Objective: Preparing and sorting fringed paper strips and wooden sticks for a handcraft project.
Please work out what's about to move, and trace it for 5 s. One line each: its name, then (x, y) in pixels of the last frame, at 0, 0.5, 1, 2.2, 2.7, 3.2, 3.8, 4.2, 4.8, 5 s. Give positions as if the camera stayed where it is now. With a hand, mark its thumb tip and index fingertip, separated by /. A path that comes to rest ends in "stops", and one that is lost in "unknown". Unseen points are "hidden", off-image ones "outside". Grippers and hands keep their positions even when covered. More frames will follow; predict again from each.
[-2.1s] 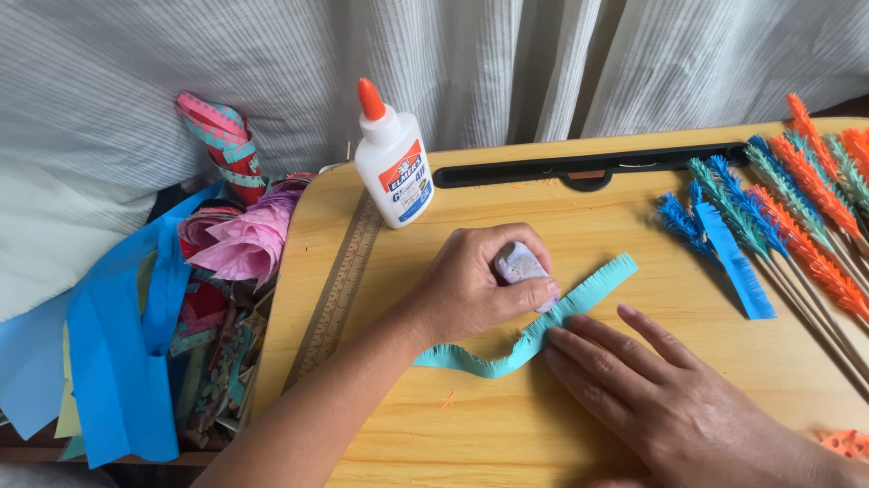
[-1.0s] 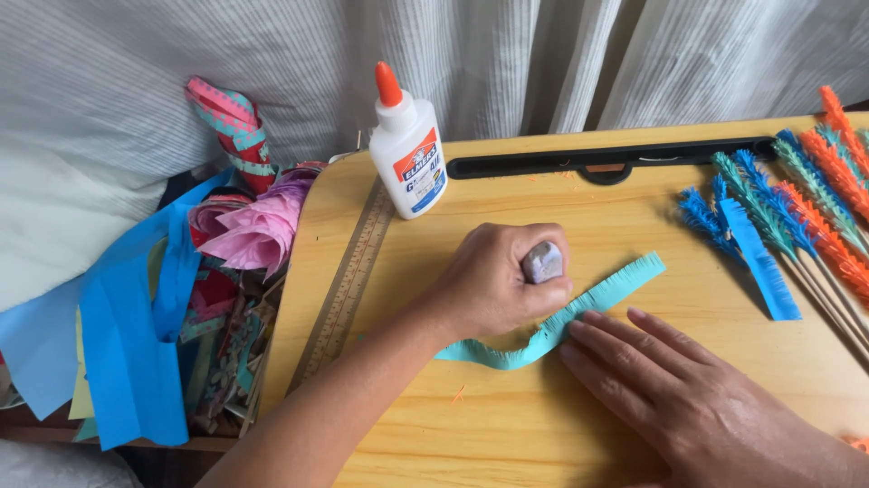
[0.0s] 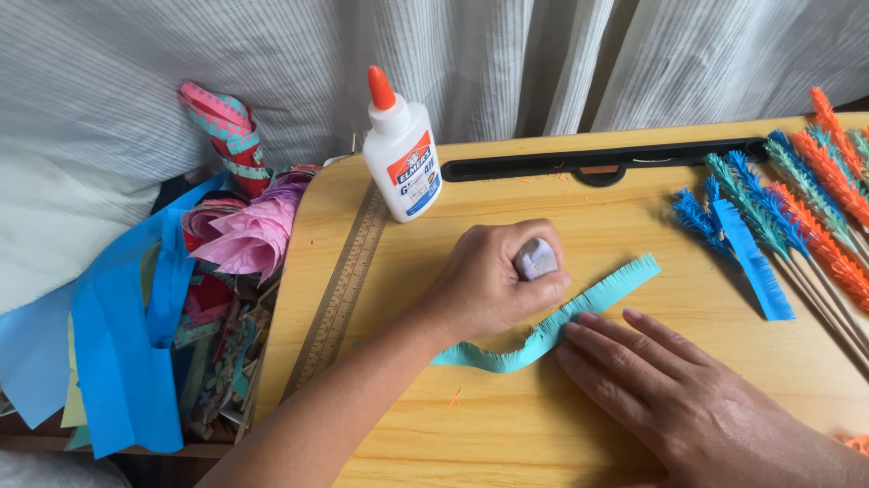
small lavender-gray stone: (536, 262) (543, 274) (539, 273) (536, 282) (548, 289) (541, 277) (541, 290) (542, 288) (546, 285) (540, 277)
left hand: (564, 281)/(550, 283) (558, 292)/(548, 290) (566, 292)/(553, 289) (561, 305)/(547, 301) (577, 317)/(565, 306) (570, 305)/(555, 291) (565, 326)/(557, 301) (567, 316)/(552, 296) (570, 306)/(553, 292) (567, 299)/(550, 288)
right hand: (597, 485)/(560, 354) outside/(559, 353) outside/(552, 348) outside/(564, 340) outside/(555, 344) outside/(552, 343) outside/(563, 335) stops

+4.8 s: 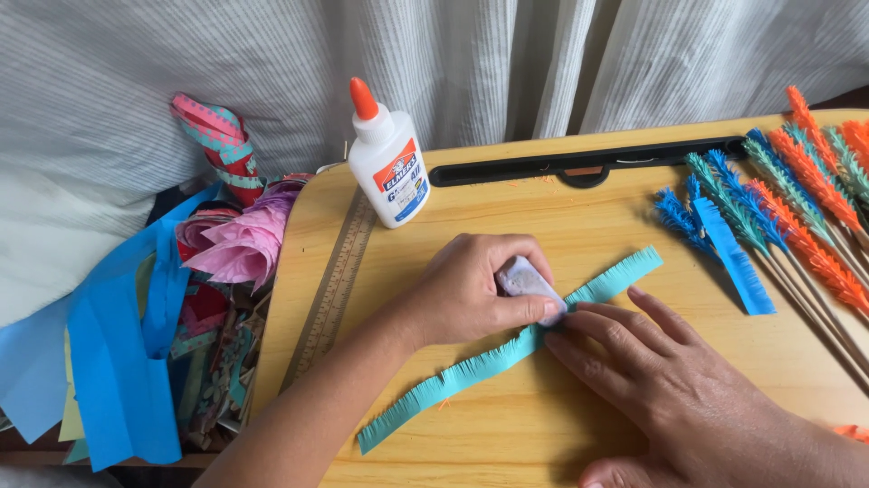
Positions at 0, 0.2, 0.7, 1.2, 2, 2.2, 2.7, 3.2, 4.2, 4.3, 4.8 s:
small lavender-gray stone: (530, 286) (524, 278) (520, 287) (522, 285) (520, 279) (510, 267) (507, 265) (511, 266) (523, 278) (517, 271) (521, 270)
left hand: (554, 307)/(537, 293) (550, 299)/(534, 290) (539, 311)/(528, 297) (534, 314)/(522, 300) (530, 304)/(520, 294) (521, 290)/(511, 283) (529, 284)/(516, 276) (537, 287)/(520, 278) (540, 298)/(527, 290) (534, 293)/(520, 284) (548, 294)/(531, 285)
right hand: outside/(548, 333) outside/(547, 333) outside/(549, 334) outside/(536, 360) outside/(520, 365) (585, 473)/(520, 363) (596, 468)/(521, 364) outside/(534, 350) outside/(535, 350) stops

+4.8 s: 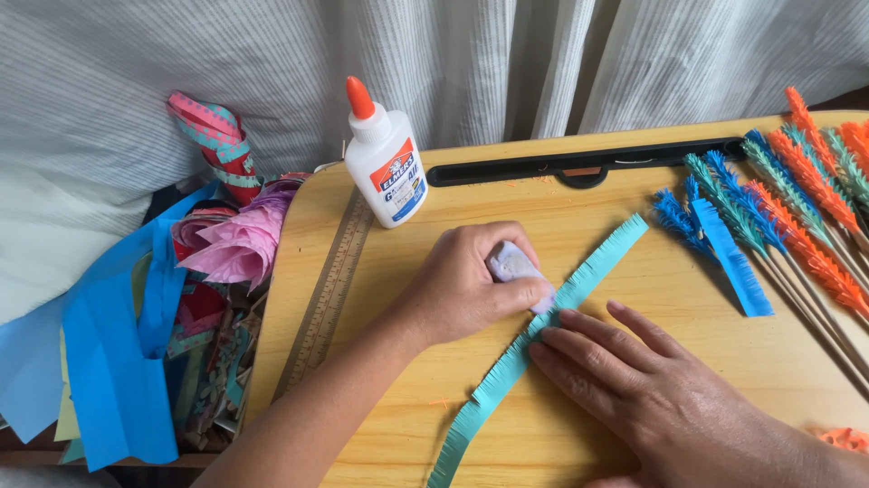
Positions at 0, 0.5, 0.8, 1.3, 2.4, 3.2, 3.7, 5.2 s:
small lavender-gray stone: (519, 271) (517, 275) (516, 278) (516, 294) (501, 277) (526, 285) (512, 269) (520, 288)
left hand: (546, 295)/(528, 286) (538, 298)/(522, 288) (533, 302)/(521, 291) (529, 321)/(525, 308) (516, 306)/(504, 293) (549, 304)/(532, 296) (537, 290)/(521, 287) (532, 314)/(520, 303)
right hand: outside/(534, 353) outside/(533, 353) outside/(534, 353) outside/(532, 350) outside/(540, 347) outside/(546, 335) stops

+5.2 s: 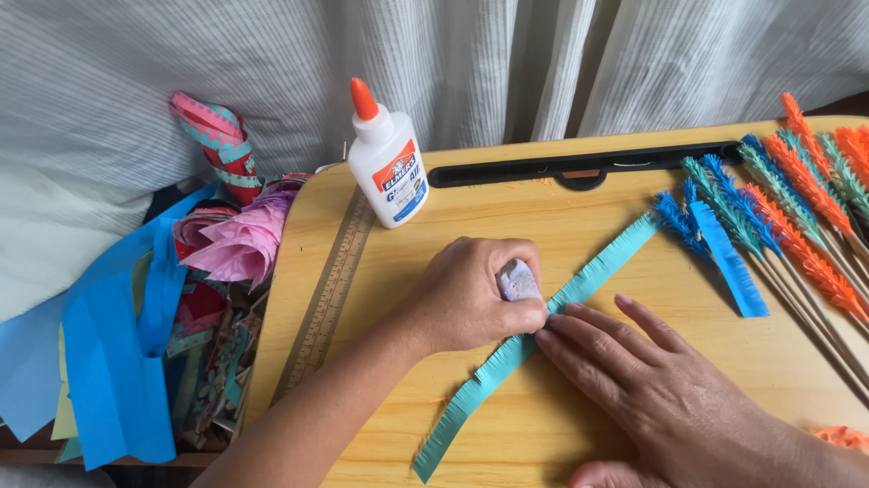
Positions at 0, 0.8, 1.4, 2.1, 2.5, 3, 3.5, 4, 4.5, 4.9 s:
small lavender-gray stone: (520, 285) (519, 287) (503, 276) (515, 293) (505, 297) (501, 290) (496, 291) (500, 295) (488, 311) (488, 311)
left hand: (532, 311)/(519, 300) (533, 303)/(521, 295) (522, 300)/(512, 292) (523, 324)/(520, 310) (526, 325)/(517, 309) (522, 317)/(509, 303) (522, 321)/(509, 305) (529, 331)/(508, 307) (512, 331)/(490, 327) (512, 335)/(490, 325)
right hand: outside/(540, 336) outside/(539, 338) outside/(539, 339) outside/(532, 358) outside/(529, 349) outside/(530, 349) outside/(530, 349) outside/(530, 349) outside/(531, 350) outside/(512, 390)

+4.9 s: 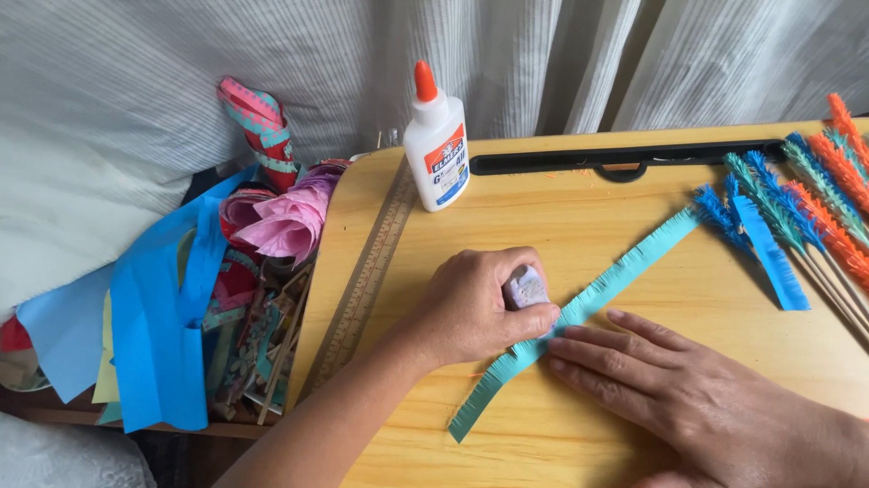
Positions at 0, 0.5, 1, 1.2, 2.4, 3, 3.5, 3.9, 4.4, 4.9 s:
small lavender-gray stone: (527, 291) (527, 294) (517, 285) (523, 290) (515, 278) (526, 296) (526, 291) (523, 289) (528, 289) (519, 294)
turquoise fringed paper strip: (569, 316) (570, 315) (567, 317) (567, 315) (569, 317) (572, 304) stops
left hand: (550, 316)/(529, 305) (550, 311)/(528, 307) (546, 303)/(522, 305) (543, 307)/(522, 305) (542, 295)/(518, 294) (546, 319)/(525, 312) (551, 308)/(525, 306) (546, 302)/(520, 302) (556, 303)/(530, 301) (539, 310)/(517, 305)
right hand: outside/(551, 366) outside/(551, 362) outside/(552, 364) outside/(552, 364) outside/(553, 365) outside/(552, 347) stops

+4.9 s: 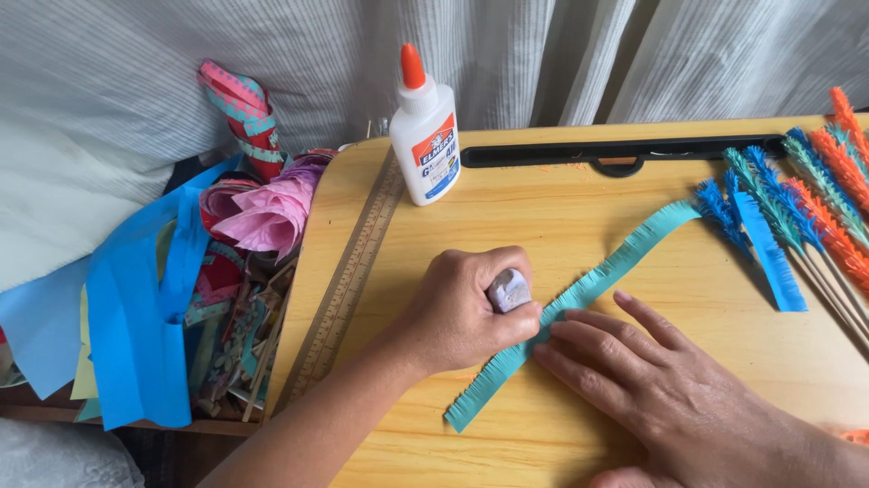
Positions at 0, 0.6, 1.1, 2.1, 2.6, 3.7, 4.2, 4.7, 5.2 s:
small lavender-gray stone: (509, 291) (501, 281) (513, 307) (524, 287) (512, 279) (510, 299) (521, 313) (500, 284) (494, 270)
turquoise fringed paper strip: (569, 302) (572, 306) (571, 307) (573, 286) (563, 288) (597, 283) (597, 281) (609, 283) (608, 296)
left hand: (530, 308)/(507, 303) (530, 300)/(502, 302) (525, 314)/(505, 311) (548, 306)/(528, 300) (533, 295)/(511, 294) (531, 314)/(512, 311) (531, 326)/(512, 319) (534, 290)/(497, 295) (498, 267)/(476, 258)
right hand: outside/(539, 352) (600, 446)/(531, 374) (608, 474)/(531, 372) (592, 430)/(527, 375) (594, 445)/(522, 373) (601, 434)/(537, 365) (599, 434)/(540, 364) (588, 479)/(537, 361) (612, 413)/(602, 351)

